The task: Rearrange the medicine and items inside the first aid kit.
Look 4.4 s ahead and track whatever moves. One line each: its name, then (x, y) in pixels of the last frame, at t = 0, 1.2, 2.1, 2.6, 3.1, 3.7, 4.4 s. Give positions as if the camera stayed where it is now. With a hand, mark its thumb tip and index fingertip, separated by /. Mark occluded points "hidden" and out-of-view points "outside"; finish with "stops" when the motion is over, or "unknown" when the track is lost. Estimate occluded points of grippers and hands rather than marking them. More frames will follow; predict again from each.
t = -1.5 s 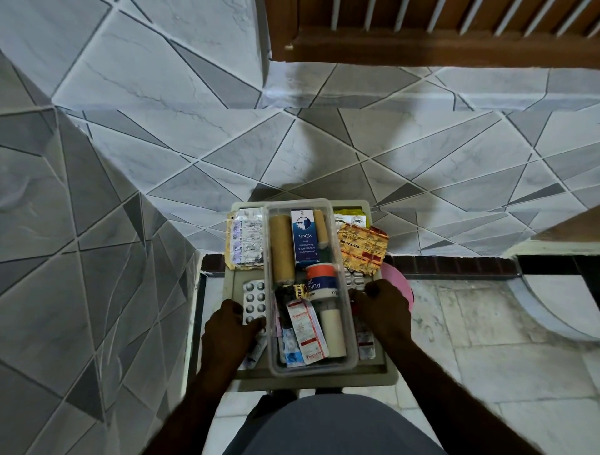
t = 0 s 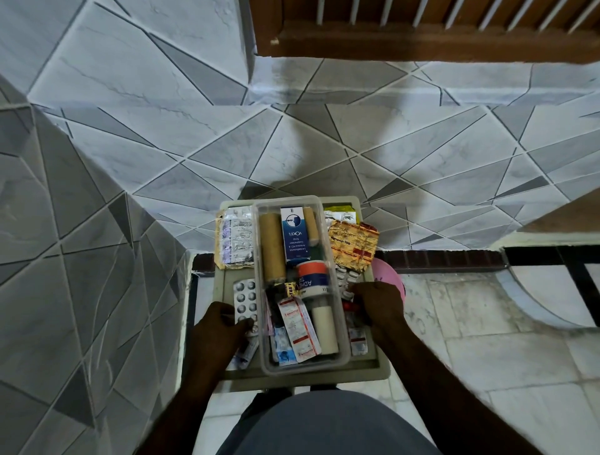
silver blister pack of round pills: (246, 302) (246, 301) (255, 294) (291, 331) (291, 326) (295, 304) (295, 304)
silver blister pack of oval pills: (348, 281) (346, 279) (341, 278) (295, 280) (276, 279) stops
white blister pack with red stripe: (246, 352) (246, 352) (246, 352) (246, 352) (246, 352) (246, 352) (244, 337)
left hand: (252, 317)/(238, 311) (250, 315)/(236, 307) (249, 313)/(239, 296) (280, 337)/(276, 321) (296, 340)/(291, 317) (242, 313)/(241, 307) (254, 345)/(235, 328)
right hand: (352, 285)/(349, 290) (352, 282)/(353, 288) (349, 271)/(347, 267) (311, 276)/(307, 268) (286, 288)/(284, 276) (349, 259)/(347, 257) (338, 303)/(355, 291)

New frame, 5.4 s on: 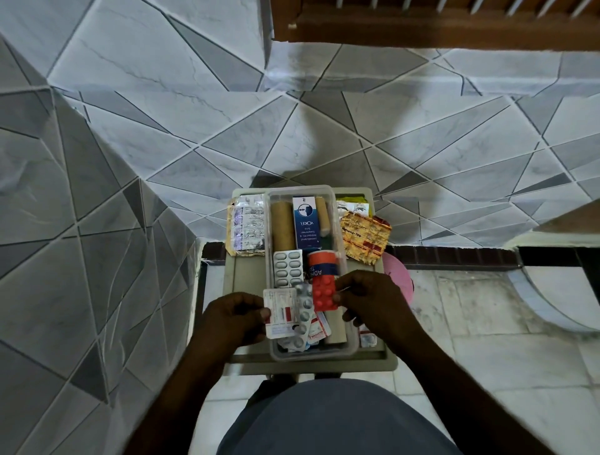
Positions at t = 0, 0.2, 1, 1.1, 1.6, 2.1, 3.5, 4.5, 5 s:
white blister pack with red stripe: (281, 312) (290, 319) (294, 325) (294, 325) (294, 325) (294, 325) (294, 325) hidden hidden
red blister pack: (324, 292) (317, 307) (327, 314) (327, 314) (327, 314) (327, 314) (327, 314) hidden hidden
narrow white and red medicine strip: (367, 336) (367, 336) (367, 336) (367, 336) (369, 304) (363, 309) (373, 294) (326, 310) (330, 312)
silver medicine strip with purple band: (248, 224) (248, 224) (248, 224) (248, 224) (248, 224) (248, 224) (249, 221) (299, 313) (303, 312)
left hand: (264, 313)/(266, 308) (275, 318)/(274, 314) (269, 296)/(266, 297) (256, 292)/(255, 294) (265, 325)/(266, 323) (261, 311)/(261, 309) (250, 241)/(238, 247) (291, 332)/(275, 332) (264, 265)/(262, 262)
right hand: (336, 296)/(334, 291) (328, 309)/(328, 298) (382, 280)/(384, 280) (386, 297)/(388, 291) (350, 316)/(370, 299) (356, 312)/(365, 307) (375, 290)/(378, 289) (327, 299)/(334, 287) (353, 250)/(353, 243)

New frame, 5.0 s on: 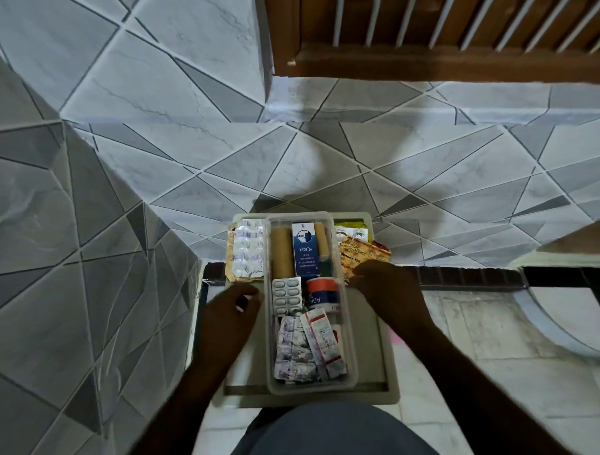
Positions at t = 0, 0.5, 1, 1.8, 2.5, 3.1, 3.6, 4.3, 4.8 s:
white foil blister pack with purple print: (248, 249) (250, 239) (247, 243) (298, 313) (281, 288) stops
orange-gold foil medicine strip: (363, 255) (359, 262) (371, 257) (297, 248) stops
pale gold foil medicine strip: (230, 256) (230, 256) (230, 256) (230, 256) (247, 252) (245, 249) (263, 283) (301, 340) (303, 343)
wide silver foil medicine strip: (352, 234) (352, 234) (352, 234) (352, 234) (358, 254) (357, 252) (359, 244) (320, 299) (315, 302)
left hand: (262, 294)/(261, 290) (262, 262)/(232, 253) (244, 251)/(236, 250) (285, 322)/(278, 303) (231, 266)/(224, 264) (238, 263)/(229, 259) (238, 304)/(240, 296) (301, 360)/(280, 313) (301, 361)/(285, 310)
right hand: (352, 278)/(352, 270) (356, 270)/(380, 236) (388, 246)/(393, 234) (308, 235)/(311, 222) (366, 251)/(376, 246) (364, 263)/(375, 259) (375, 262)/(377, 254) (332, 304)/(333, 285) (307, 296)/(314, 272)

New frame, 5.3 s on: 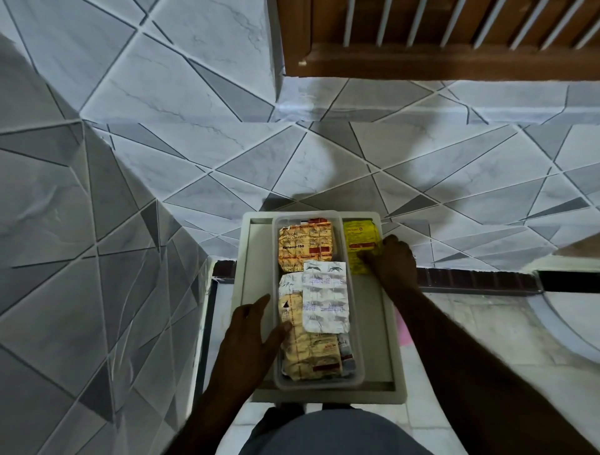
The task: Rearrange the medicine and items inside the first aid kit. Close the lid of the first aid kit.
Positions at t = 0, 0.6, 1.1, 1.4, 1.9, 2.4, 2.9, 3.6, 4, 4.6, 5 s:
yellow blister pack: (362, 245) (371, 225) (309, 249) (249, 256) (249, 256) (249, 256) (249, 256) hidden hidden hidden hidden
clear plastic first aid box: (316, 299) (315, 300) (316, 301) (304, 302) (261, 312) (264, 309) (286, 295) hidden hidden hidden hidden
black and green first aid lid: hidden hidden hidden hidden (317, 308) (328, 293) (353, 278) (306, 288) stops
left hand: (289, 324)/(266, 291) (286, 312)/(274, 290) (283, 312)/(278, 294) (270, 313)/(266, 295) (223, 330)/(228, 314) (228, 329)/(231, 311) (270, 307)/(273, 289) (274, 293)/(281, 283) (275, 314)/(277, 302) (276, 318)/(267, 308) (283, 369)/(267, 348)
right hand: (358, 255)/(382, 251) (381, 227)/(388, 231) (332, 248)/(329, 248) (360, 268)/(367, 271) (336, 303)/(353, 298) (351, 281)/(350, 286) (390, 270)/(378, 266) (341, 278)/(331, 272) (341, 285)/(330, 275) (342, 292)/(343, 288) (332, 365)/(347, 348)

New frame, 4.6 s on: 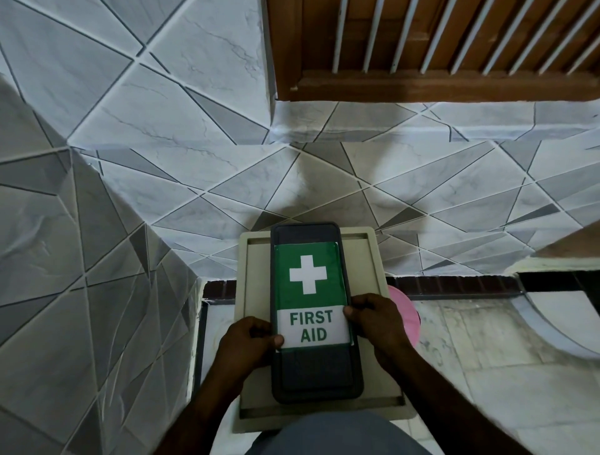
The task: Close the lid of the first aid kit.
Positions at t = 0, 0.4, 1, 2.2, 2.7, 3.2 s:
left hand: (282, 341)/(272, 332) (295, 395)/(276, 373) (282, 335)/(276, 331) (278, 225)/(280, 231) (281, 231)/(279, 235) (279, 248)/(278, 250)
right hand: (347, 310)/(347, 305) (344, 386)/(356, 367) (350, 334)/(353, 335) (335, 222)/(336, 237) (335, 226)/(331, 230) (340, 244)/(336, 251)

